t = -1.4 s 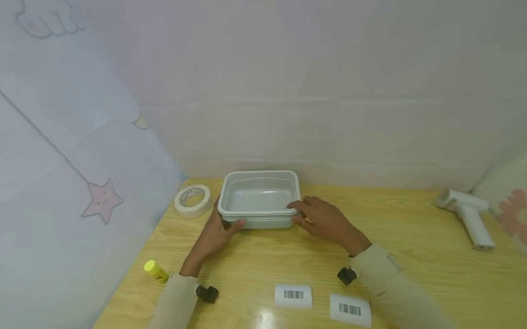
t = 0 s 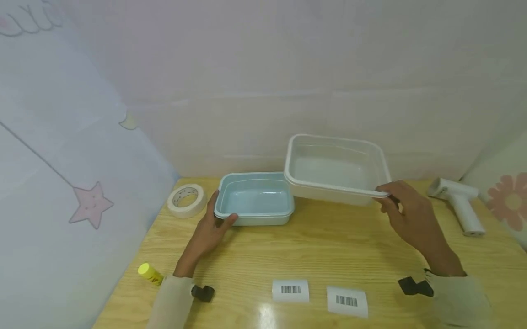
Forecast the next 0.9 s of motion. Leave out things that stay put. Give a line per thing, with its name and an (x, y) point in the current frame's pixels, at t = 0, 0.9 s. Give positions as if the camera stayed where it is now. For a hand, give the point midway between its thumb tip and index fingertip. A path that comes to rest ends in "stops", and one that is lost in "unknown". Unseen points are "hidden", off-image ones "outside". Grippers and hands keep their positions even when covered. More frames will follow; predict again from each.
white plastic tray: (338, 170) (352, 195)
right hand: (368, 195) (382, 215)

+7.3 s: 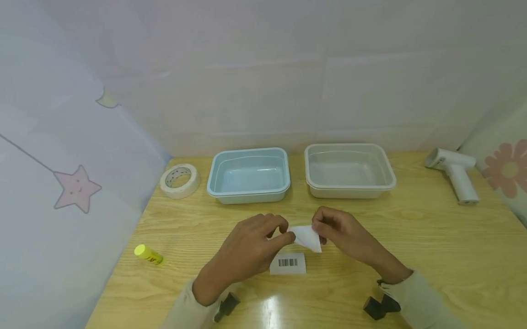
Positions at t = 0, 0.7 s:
white barcode label: (304, 238) (283, 218)
white label backing paper: (310, 239) (321, 228)
left hand: (278, 237) (256, 219)
right hand: (308, 230) (326, 216)

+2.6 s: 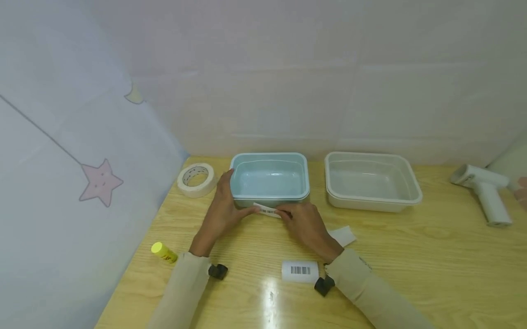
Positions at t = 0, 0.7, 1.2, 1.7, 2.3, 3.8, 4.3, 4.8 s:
white barcode label: (268, 211) (267, 207) (268, 206) (268, 204) (269, 203) (269, 203) (266, 202) (270, 200)
right hand: (269, 212) (266, 209) (272, 208) (274, 214) (278, 211) (279, 206) (263, 210) (280, 209)

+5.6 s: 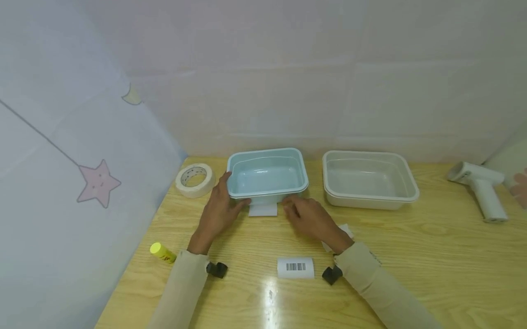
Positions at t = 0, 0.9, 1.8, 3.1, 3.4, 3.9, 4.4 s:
white barcode label: (263, 210) (263, 206) (265, 200) stops
right hand: (276, 206) (271, 207) (269, 201) (269, 207) (267, 208) (252, 213) (256, 215)

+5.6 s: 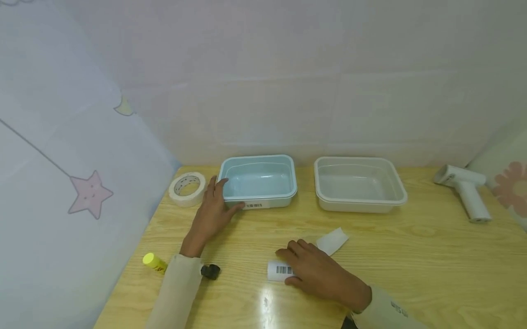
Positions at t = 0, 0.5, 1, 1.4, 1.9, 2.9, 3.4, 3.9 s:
white barcode label: (285, 271) (286, 270) (302, 275) (303, 230) (304, 219) (291, 228) (290, 228) (357, 194)
left hand: (228, 192) (230, 183) (268, 236) (279, 238) (276, 225) (280, 229) (280, 228) (276, 245)
right hand: (275, 269) (271, 268) (281, 264) (304, 215) (311, 207) (286, 225) (289, 232) (376, 190)

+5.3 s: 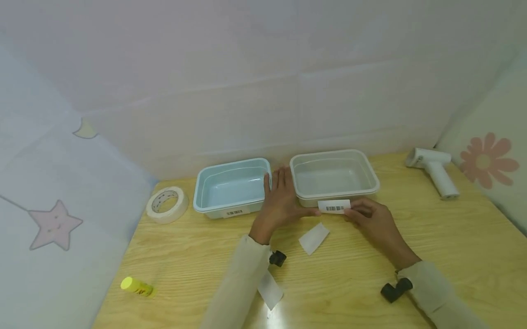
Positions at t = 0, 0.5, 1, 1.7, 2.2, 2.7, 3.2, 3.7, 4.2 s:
right hand: (340, 210) (340, 209) (340, 208) (342, 208) (336, 208) (341, 203) (326, 209) (328, 205) (345, 200)

